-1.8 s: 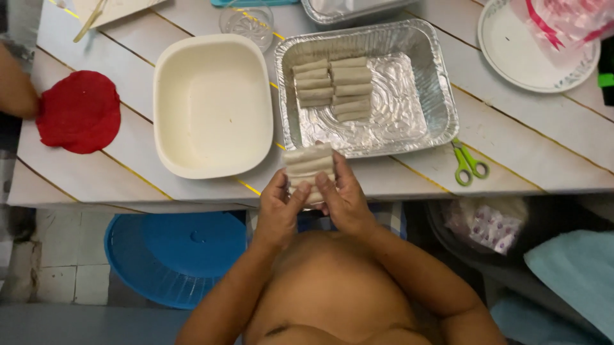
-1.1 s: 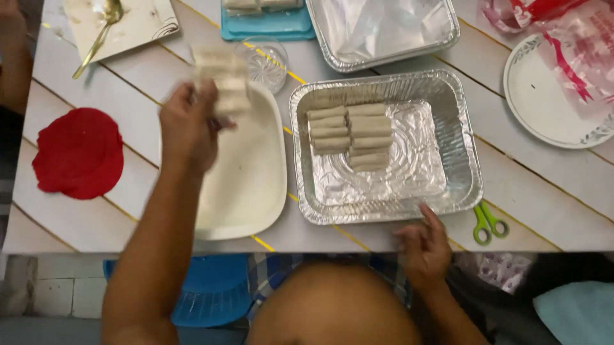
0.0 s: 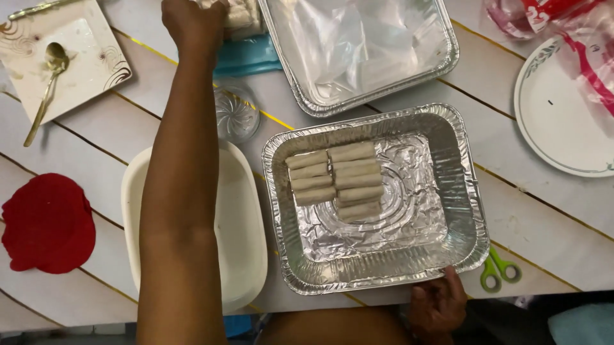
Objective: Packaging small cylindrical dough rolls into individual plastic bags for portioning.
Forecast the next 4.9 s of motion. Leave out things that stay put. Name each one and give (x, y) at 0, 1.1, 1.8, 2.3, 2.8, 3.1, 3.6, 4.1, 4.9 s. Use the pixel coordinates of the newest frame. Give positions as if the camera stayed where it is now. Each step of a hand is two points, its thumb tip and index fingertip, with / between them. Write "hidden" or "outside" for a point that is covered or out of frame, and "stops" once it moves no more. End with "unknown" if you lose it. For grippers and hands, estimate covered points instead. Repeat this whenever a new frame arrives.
bagged pack of dough rolls: (219, 10) (210, 28) (193, 13) stops
empty clear plastic bag: hidden hidden hidden hidden hidden (371, 44) (368, 43) (332, 53) (313, 331)
left hand: (223, 3)/(197, 7) (193, 11)/(178, 0) (195, 148)/(177, 110) (385, 55)/(361, 7) (373, 50)/(361, 9) (360, 80)/(340, 39) (344, 56)/(333, 62) outside/(295, 9) (327, 301)/(322, 290)
right hand: (419, 290)/(450, 271) (417, 288)/(448, 268) (451, 284)/(479, 269) (451, 284)/(479, 269) (448, 280)/(472, 268) (446, 281)/(468, 267) (447, 284)/(470, 270) (448, 290)/(471, 276) outside/(351, 293)

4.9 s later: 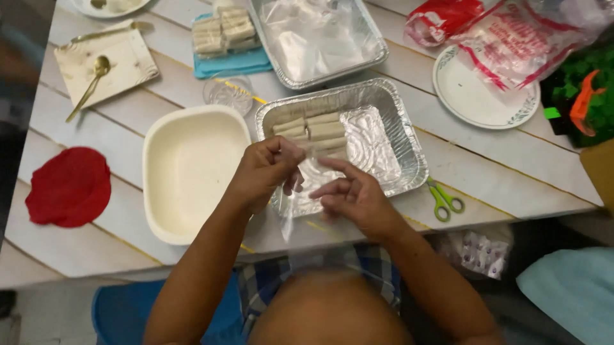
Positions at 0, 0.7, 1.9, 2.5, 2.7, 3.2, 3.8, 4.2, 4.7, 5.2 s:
empty clear plastic bag: (296, 187) (269, 184) (227, 177) (228, 185) (234, 193) (243, 245) (263, 268) (277, 268) (269, 260) (269, 270)
left hand: (304, 156)/(300, 156) (239, 137)/(247, 143) (178, 112)/(188, 114) (161, 141)/(173, 144) (164, 149)/(167, 149) (175, 255)/(168, 251) (214, 265)/(193, 250) (272, 247)/(271, 241) (263, 238)/(261, 238) (253, 246)/(261, 265)
right hand: (323, 202)/(321, 161) (292, 214)/(292, 193) (269, 218)/(268, 201) (287, 208)/(292, 213) (294, 212)/(297, 213) (297, 226)/(300, 229) (286, 225)/(285, 240) (279, 242)/(278, 243) (280, 230)/(281, 237) (276, 231)/(288, 257)

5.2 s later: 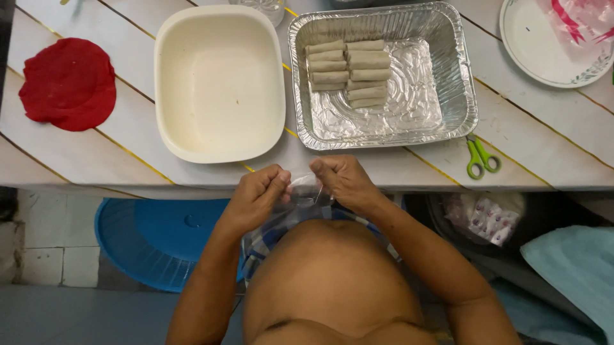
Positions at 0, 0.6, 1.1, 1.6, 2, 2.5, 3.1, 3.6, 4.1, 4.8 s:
empty clear plastic bag: (299, 198) (308, 193) (320, 194) (300, 207) (275, 214) (277, 200) (292, 182) (315, 201) (343, 195) (328, 196)
left hand: (285, 170)/(291, 192) (302, 167)/(299, 185) (303, 166)/(308, 177) (281, 174)/(289, 186) (267, 195)/(268, 191) (264, 161)/(273, 181) (283, 153)/(289, 159) (309, 180)/(311, 174) (346, 164)/(345, 168) (319, 158)/(322, 156)
right hand: (312, 159)/(319, 188) (315, 169)/(314, 171) (321, 152)/(330, 174) (315, 162)/(309, 174) (272, 182)/(285, 198) (283, 169)/(285, 172) (308, 174)/(305, 163) (331, 170)/(325, 189) (346, 176)/(348, 174) (334, 160)/(329, 153)

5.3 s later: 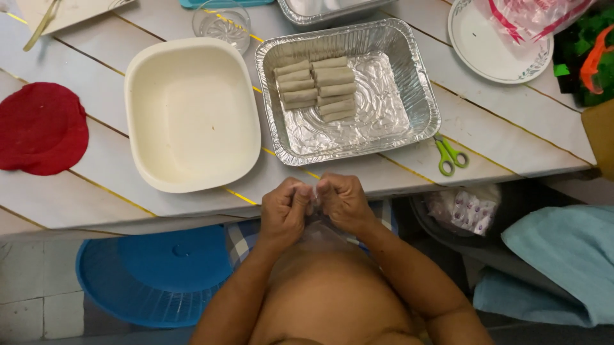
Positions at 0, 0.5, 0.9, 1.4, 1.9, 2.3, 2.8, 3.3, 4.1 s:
empty clear plastic bag: (316, 220) (299, 217) (303, 217) (303, 215) (313, 215) (321, 224) (319, 232) (317, 240) (310, 247)
left hand: (307, 184)/(312, 199) (287, 175)/(290, 207) (281, 182)/(296, 193) (287, 183)/(296, 203) (303, 189)/(305, 207) (305, 193)/(308, 211) (309, 207)/(312, 222) (315, 214)/(313, 214) (307, 221)/(303, 215)
right hand: (318, 179)/(318, 207) (301, 199)/(295, 184) (306, 187)/(304, 190) (310, 183)/(299, 187) (316, 189)/(313, 204) (322, 209)/(318, 203) (325, 205)/(326, 221) (314, 219)/(317, 219) (309, 223)/(313, 223)

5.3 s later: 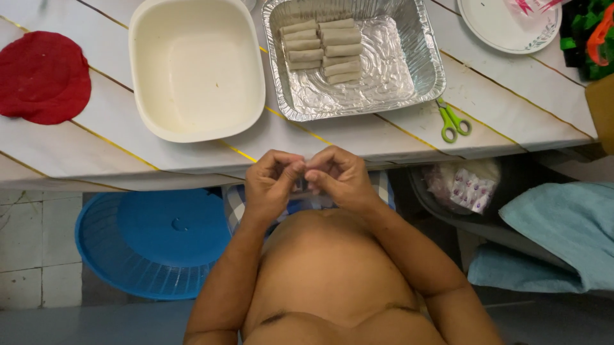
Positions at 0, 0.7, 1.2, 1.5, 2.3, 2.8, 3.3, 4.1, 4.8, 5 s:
empty clear plastic bag: (301, 190) (308, 191) (312, 185) (304, 191) (308, 189) (307, 192) (313, 187) stops
left hand: (299, 162)/(299, 159) (305, 164)/(305, 165) (303, 169)/(301, 162) (304, 163)/(301, 161) (302, 159)/(301, 159) (302, 158)/(300, 164) (309, 171)/(307, 164) (310, 165)/(308, 163) (306, 165)/(306, 164) (305, 161)/(305, 161)
right hand: (306, 173)/(307, 166) (316, 158)/(312, 166) (337, 140)/(326, 161) (306, 171)/(312, 163) (312, 163)/(308, 162) (305, 171)/(316, 172) (307, 170)/(315, 176) (316, 166)/(326, 154) (316, 166)/(323, 152) (313, 169)/(314, 161)

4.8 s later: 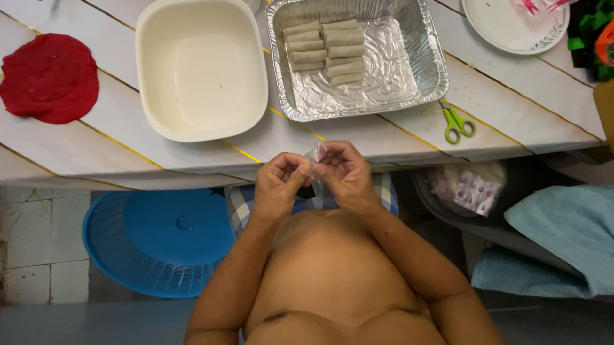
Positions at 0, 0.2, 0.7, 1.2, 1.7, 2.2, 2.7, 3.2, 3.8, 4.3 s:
right hand: (317, 165)/(325, 151) (314, 168)/(316, 160) (314, 164)/(321, 155) (319, 161)/(320, 155) (327, 157)/(331, 151) (314, 168)/(318, 158) (317, 159)/(319, 150) (316, 158)/(313, 154) (322, 156)/(320, 159) (315, 158)/(313, 157)

